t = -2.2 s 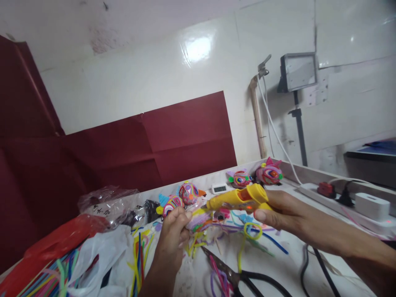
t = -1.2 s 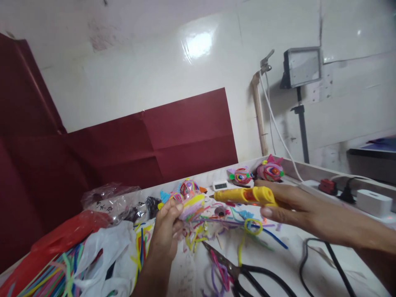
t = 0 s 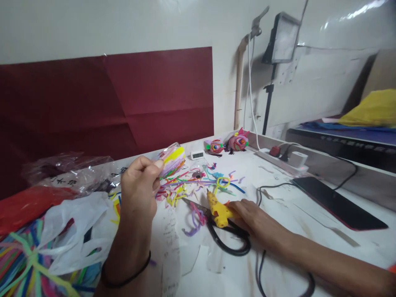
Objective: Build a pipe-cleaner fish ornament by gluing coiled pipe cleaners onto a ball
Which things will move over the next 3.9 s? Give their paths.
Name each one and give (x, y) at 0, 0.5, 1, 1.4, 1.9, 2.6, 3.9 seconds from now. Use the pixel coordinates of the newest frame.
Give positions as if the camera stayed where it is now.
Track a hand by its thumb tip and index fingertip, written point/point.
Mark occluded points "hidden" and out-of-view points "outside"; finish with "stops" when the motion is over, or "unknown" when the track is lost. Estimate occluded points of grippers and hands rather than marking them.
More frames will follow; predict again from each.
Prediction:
yellow hot glue gun: (220, 212) (224, 220) stops
half ball wrapped in coiled pipe cleaners: (171, 160) (180, 165) (185, 168) (188, 170) (195, 174) (202, 179) (221, 166)
left hand: (163, 164)/(149, 178) (173, 166)/(162, 180) (186, 175)/(174, 183) (190, 179)/(179, 183) (193, 182)/(185, 185) (212, 193)/(191, 189) (229, 166)/(214, 154)
right hand: (234, 217)/(226, 212) (225, 195)/(220, 184) (203, 170)/(193, 157) (201, 170)/(196, 168) (204, 174)/(205, 176) (211, 181)/(217, 188) (239, 167)/(239, 167)

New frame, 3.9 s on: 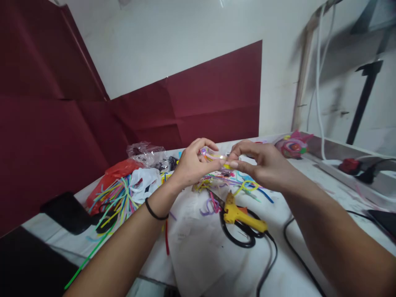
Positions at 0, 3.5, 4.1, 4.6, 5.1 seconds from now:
half ball wrapped in coiled pipe cleaners: (217, 161) hidden (216, 158) (211, 169) (212, 169)
left hand: (223, 162)/(216, 152) (183, 169)/(181, 173) (185, 173)/(185, 172) (210, 165)/(215, 162) (210, 171)/(211, 175)

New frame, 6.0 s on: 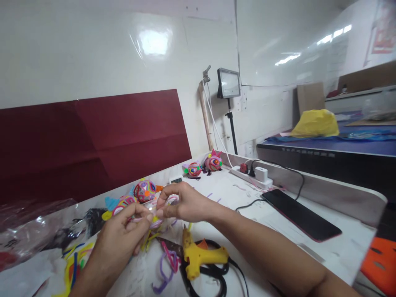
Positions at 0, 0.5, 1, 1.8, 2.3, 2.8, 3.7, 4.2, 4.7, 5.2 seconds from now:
yellow hot glue gun: (197, 255) (197, 255) (197, 255) (197, 255) (197, 255) (194, 260) (191, 226) (161, 203) (146, 218) (189, 246)
half ball wrapped in coiled pipe cleaners: (152, 214) (159, 220) (160, 219) (157, 225) (132, 249) (135, 252) (134, 248) (116, 253) stops
left hand: (153, 215)/(148, 223) (157, 212)/(152, 221) (157, 213)/(153, 220) (151, 226)/(146, 233) (120, 253)/(112, 269) (123, 255)/(113, 272) (122, 253)/(114, 269) (103, 259)/(99, 275) (108, 257)/(109, 266) (107, 258)/(103, 266)
right hand: (155, 217)/(160, 212) (164, 220)/(162, 214) (165, 217)/(160, 209) (168, 209)/(162, 201) (169, 227)/(165, 227) (204, 276)/(187, 251) (188, 244)/(195, 246) (161, 207)/(155, 222) (149, 217)/(146, 244) (194, 250)/(196, 256)

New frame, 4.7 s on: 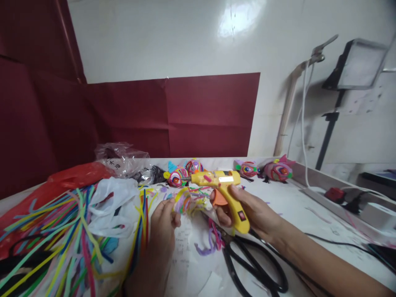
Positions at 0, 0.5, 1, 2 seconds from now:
yellow hot glue gun: (222, 185) (249, 229) (255, 255) (257, 254)
right hand: (228, 185)/(217, 206) (257, 239)/(254, 245) (246, 243)/(246, 241) (238, 236)/(235, 240)

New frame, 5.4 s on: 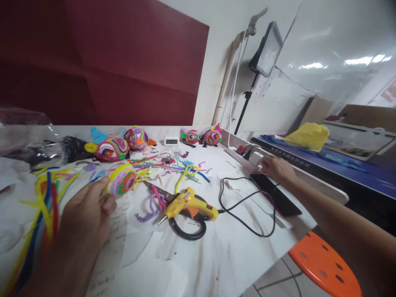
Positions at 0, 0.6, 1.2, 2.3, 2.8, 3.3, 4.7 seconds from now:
yellow hot glue gun: (189, 203) (189, 203) (188, 203) (187, 203) (198, 168) (188, 178) (183, 189)
half ball wrapped in coiled pipe cleaners: hidden (120, 182) (115, 184) (118, 184) (122, 187) (128, 188) (135, 196)
right hand: (258, 166)/(258, 163) (214, 173)/(212, 172) (191, 214)/(200, 212) (191, 216)/(195, 214) (188, 186)/(199, 188) (172, 197)/(173, 197) (179, 203)/(174, 202)

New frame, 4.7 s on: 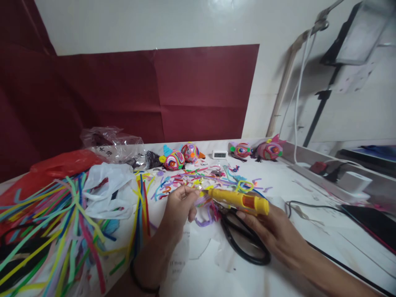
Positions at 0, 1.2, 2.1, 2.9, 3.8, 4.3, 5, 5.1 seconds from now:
yellow hot glue gun: (240, 200) (238, 205) (248, 193) (244, 189) (242, 190) (242, 193) (251, 187) (248, 187)
right hand: (240, 212)/(235, 210) (245, 212)/(238, 211) (252, 202)/(235, 198) (252, 191)/(247, 213) (251, 196)/(249, 180) (252, 205)/(247, 181) (248, 199)/(250, 185) (248, 199)/(253, 187)

